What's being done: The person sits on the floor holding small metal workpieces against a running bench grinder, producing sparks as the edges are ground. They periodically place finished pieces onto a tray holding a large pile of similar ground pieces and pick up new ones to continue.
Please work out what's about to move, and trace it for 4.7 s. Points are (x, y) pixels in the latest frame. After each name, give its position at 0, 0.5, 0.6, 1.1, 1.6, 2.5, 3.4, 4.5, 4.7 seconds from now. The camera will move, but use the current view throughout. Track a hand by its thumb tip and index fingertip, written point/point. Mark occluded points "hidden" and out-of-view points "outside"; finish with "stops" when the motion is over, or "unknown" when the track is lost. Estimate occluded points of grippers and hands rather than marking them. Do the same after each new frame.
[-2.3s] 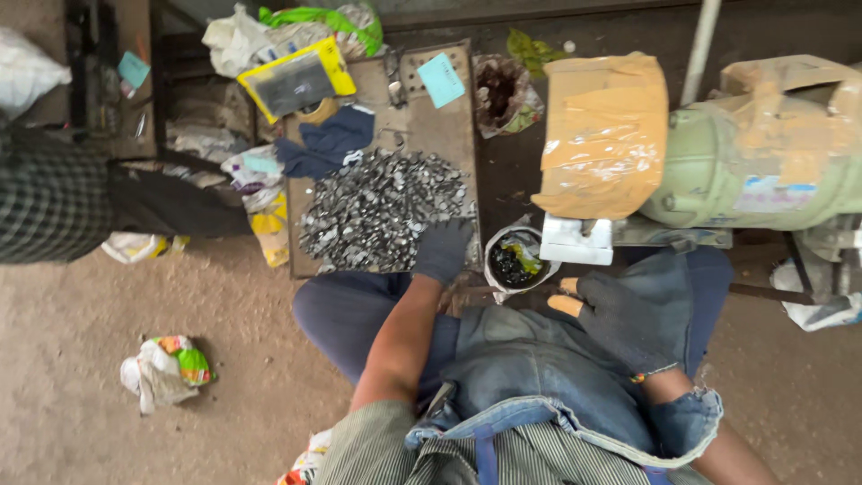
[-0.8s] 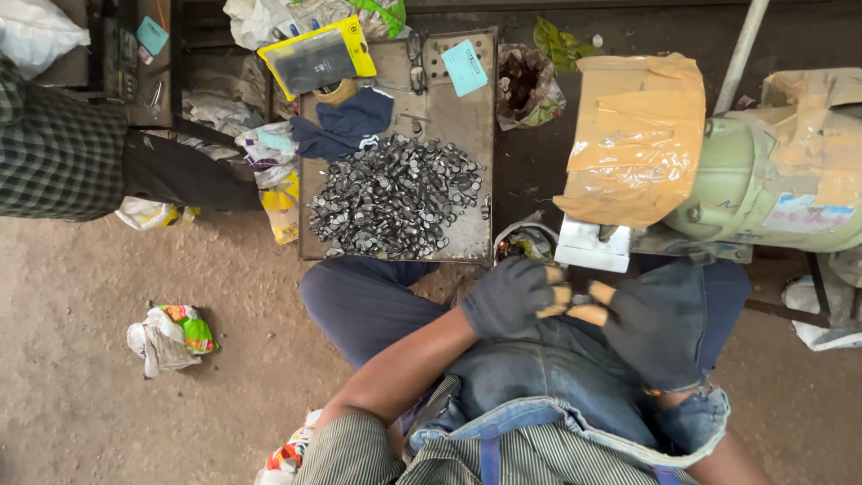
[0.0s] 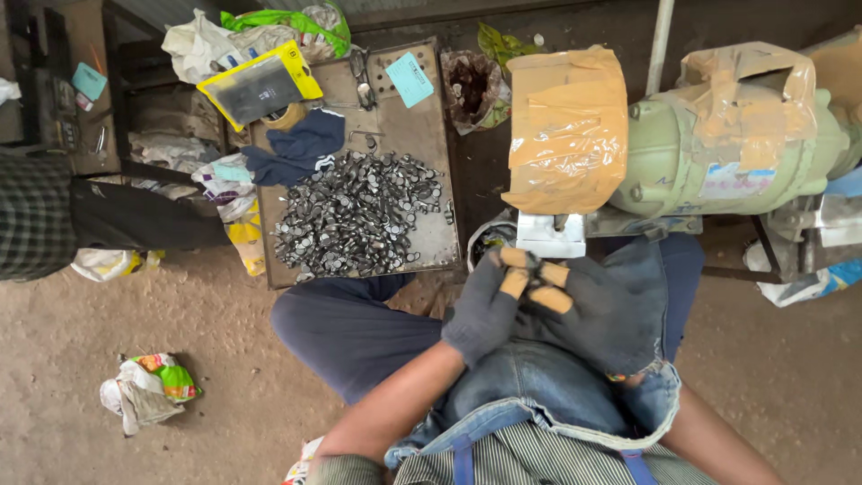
left hand: (526, 275)/(525, 257) (477, 268)/(472, 253) (457, 269)/(455, 246) (457, 227)/(451, 212) (538, 256)/(525, 226) (548, 238)/(546, 221) (449, 205)/(433, 188) (545, 235)/(545, 219) (542, 235)/(543, 218)
right hand: (536, 310)/(532, 289) (602, 282)/(603, 268) (603, 284)/(607, 270) (558, 293)/(559, 279) (558, 256)/(574, 235) (567, 271)/(557, 244) (531, 305)/(536, 288) (556, 248)/(560, 224) (564, 238)/(567, 219)

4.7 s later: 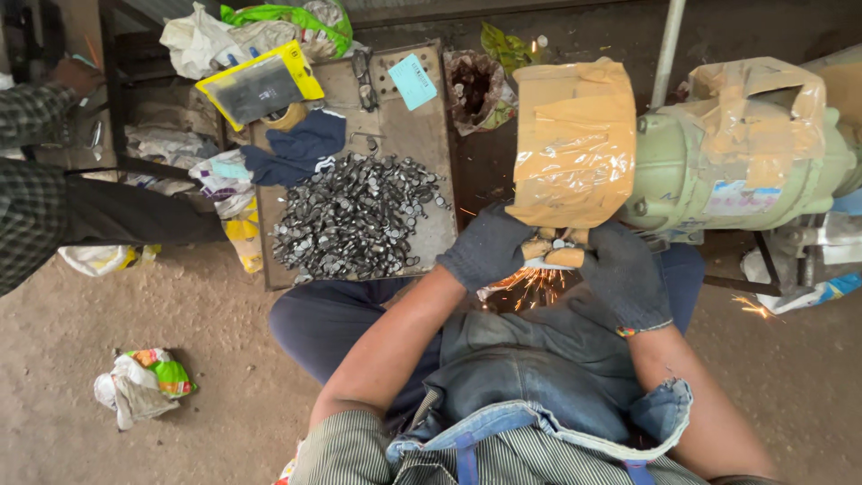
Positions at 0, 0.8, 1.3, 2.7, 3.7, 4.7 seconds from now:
left hand: (544, 246)/(545, 228) (439, 218)/(446, 208) (538, 256)/(531, 228) (459, 232)/(462, 216) (541, 253)/(539, 237) (534, 274)/(531, 253)
right hand: (566, 249)/(569, 230) (532, 319)/(542, 299) (556, 267)/(569, 245) (538, 310)/(544, 289) (556, 260)/(568, 235) (541, 312)/(549, 289)

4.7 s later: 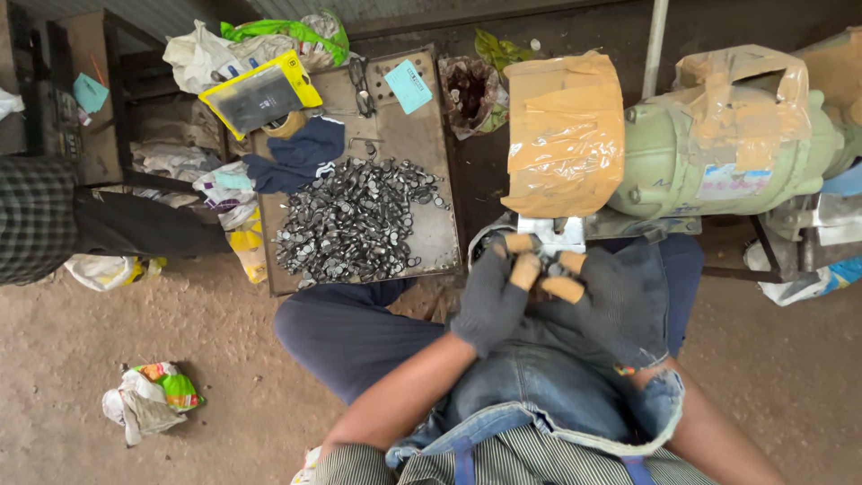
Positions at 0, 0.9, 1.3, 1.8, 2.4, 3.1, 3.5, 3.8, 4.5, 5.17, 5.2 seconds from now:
small metal workpiece: hidden hidden hidden (549, 259) (554, 236) hidden hidden hidden hidden hidden hidden
small metal workpiece: hidden hidden hidden hidden hidden hidden (541, 268) (561, 235) (551, 283) hidden hidden
left hand: (533, 264)/(529, 245) (537, 284)/(539, 264) (410, 219)/(418, 206) (536, 263)/(531, 244) (541, 239)/(539, 225) (439, 214)/(450, 194) (535, 275)/(527, 254) (548, 238)/(544, 209) (528, 290)/(529, 274) (532, 303)/(552, 278) (540, 304)/(558, 281)
right hand: (541, 302)/(548, 279) (557, 288)/(570, 264) (537, 305)/(546, 285) (543, 303)/(549, 280) (560, 240)/(574, 222) (537, 309)/(544, 289) (539, 309)/(536, 290) (557, 249)/(567, 229) (553, 294)/(560, 270) (554, 288)/(548, 267) (559, 283)/(553, 264)

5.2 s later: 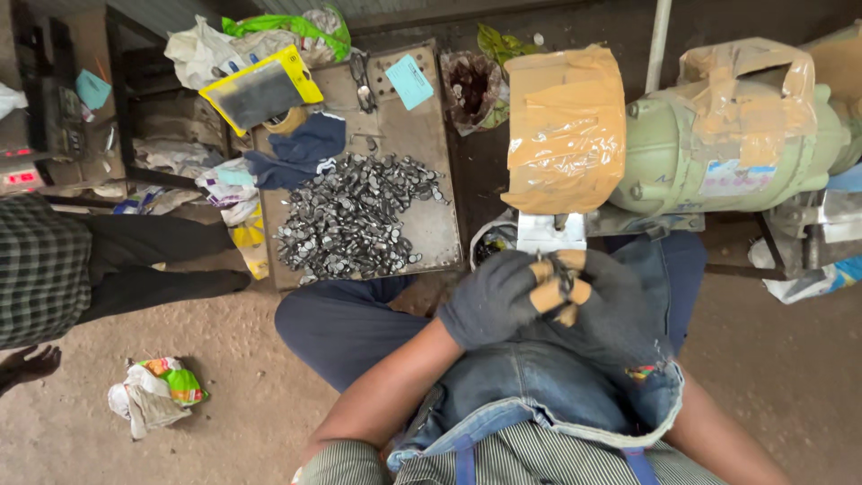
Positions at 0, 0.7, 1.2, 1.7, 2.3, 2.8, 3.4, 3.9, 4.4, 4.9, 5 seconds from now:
small metal workpiece: (562, 279) (555, 229) hidden hidden hidden hidden hidden hidden hidden hidden hidden
small metal workpiece: hidden hidden hidden hidden (559, 233) (561, 261) hidden hidden hidden hidden hidden
small metal workpiece: hidden hidden hidden hidden hidden hidden (536, 274) (562, 233) (555, 228) hidden hidden
left hand: (540, 301)/(558, 278) (542, 234)/(537, 218) (443, 270)/(429, 243) (477, 253)/(480, 245) (550, 235)/(547, 217) (537, 274)/(542, 254) (509, 292)/(519, 260) (545, 236)/(539, 217) (545, 234)/(542, 213) (432, 224)/(429, 212) (417, 208)/(411, 201)
right hand: (560, 280)/(554, 260) (563, 235)/(569, 214) (543, 302)/(551, 280) (532, 308)/(540, 268) (559, 248)/(563, 229) (560, 280)/(573, 262) (534, 300)/(534, 275) (562, 247)/(571, 223) (558, 241)/(558, 219) (542, 299)/(550, 282) (539, 303)/(547, 284)

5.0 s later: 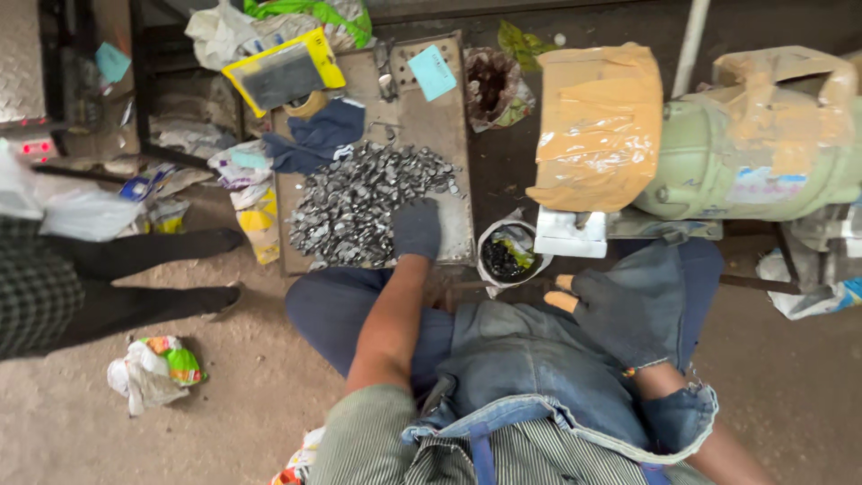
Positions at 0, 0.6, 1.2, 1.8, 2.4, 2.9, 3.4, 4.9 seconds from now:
small metal workpiece: hidden (572, 258) (578, 233) hidden hidden hidden hidden hidden
small metal workpiece: hidden hidden hidden hidden (546, 280) (581, 232) (577, 250) hidden
left hand: (434, 200)/(428, 192) (557, 266)/(555, 241) (562, 239)/(562, 219) (489, 254)/(506, 220) (526, 272)/(523, 249) (566, 233)/(566, 215) (553, 263)/(554, 244) (561, 235)/(561, 220)
right hand: (552, 301)/(561, 283) (581, 272)/(579, 262) (580, 250)/(586, 227) (573, 296)/(572, 280) (549, 302)/(556, 266) (578, 247)/(583, 225) (573, 268)/(586, 251) (576, 248)/(585, 224)

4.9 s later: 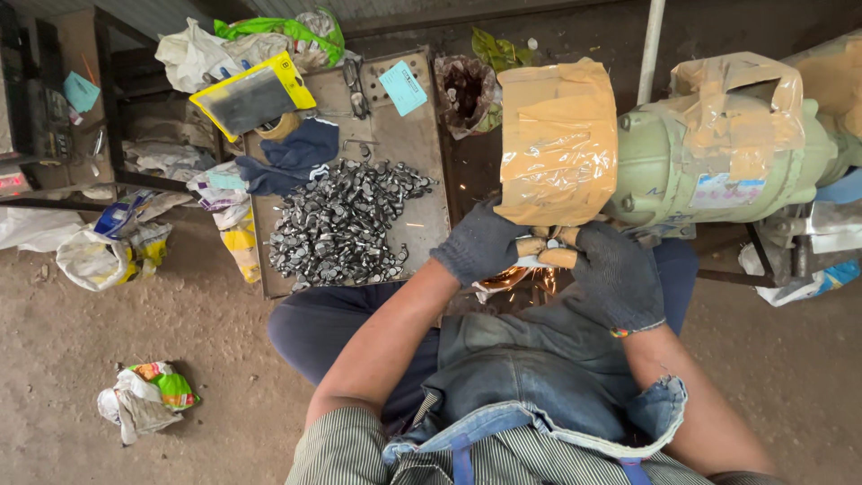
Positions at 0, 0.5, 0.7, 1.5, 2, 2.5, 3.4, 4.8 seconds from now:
small metal workpiece: (552, 242) (534, 295) hidden hidden hidden hidden hidden hidden
small metal workpiece: hidden hidden hidden (514, 279) (556, 245) (548, 240) hidden hidden
small metal workpiece: hidden hidden hidden hidden hidden hidden (507, 274) (521, 292)
left hand: (536, 246)/(535, 231) (511, 302)/(521, 282) (450, 206)/(459, 171) (497, 274)/(498, 254) (544, 249)/(534, 226) (538, 251)/(536, 233) (503, 285)/(505, 264) (501, 295)/(504, 273)
right hand: (550, 260)/(557, 235) (532, 311)/(543, 284) (529, 313)/(535, 293) (508, 316)/(523, 267) (553, 260)/(565, 235) (552, 254)/(557, 235) (515, 317)/(529, 274) (527, 315)/(537, 296)

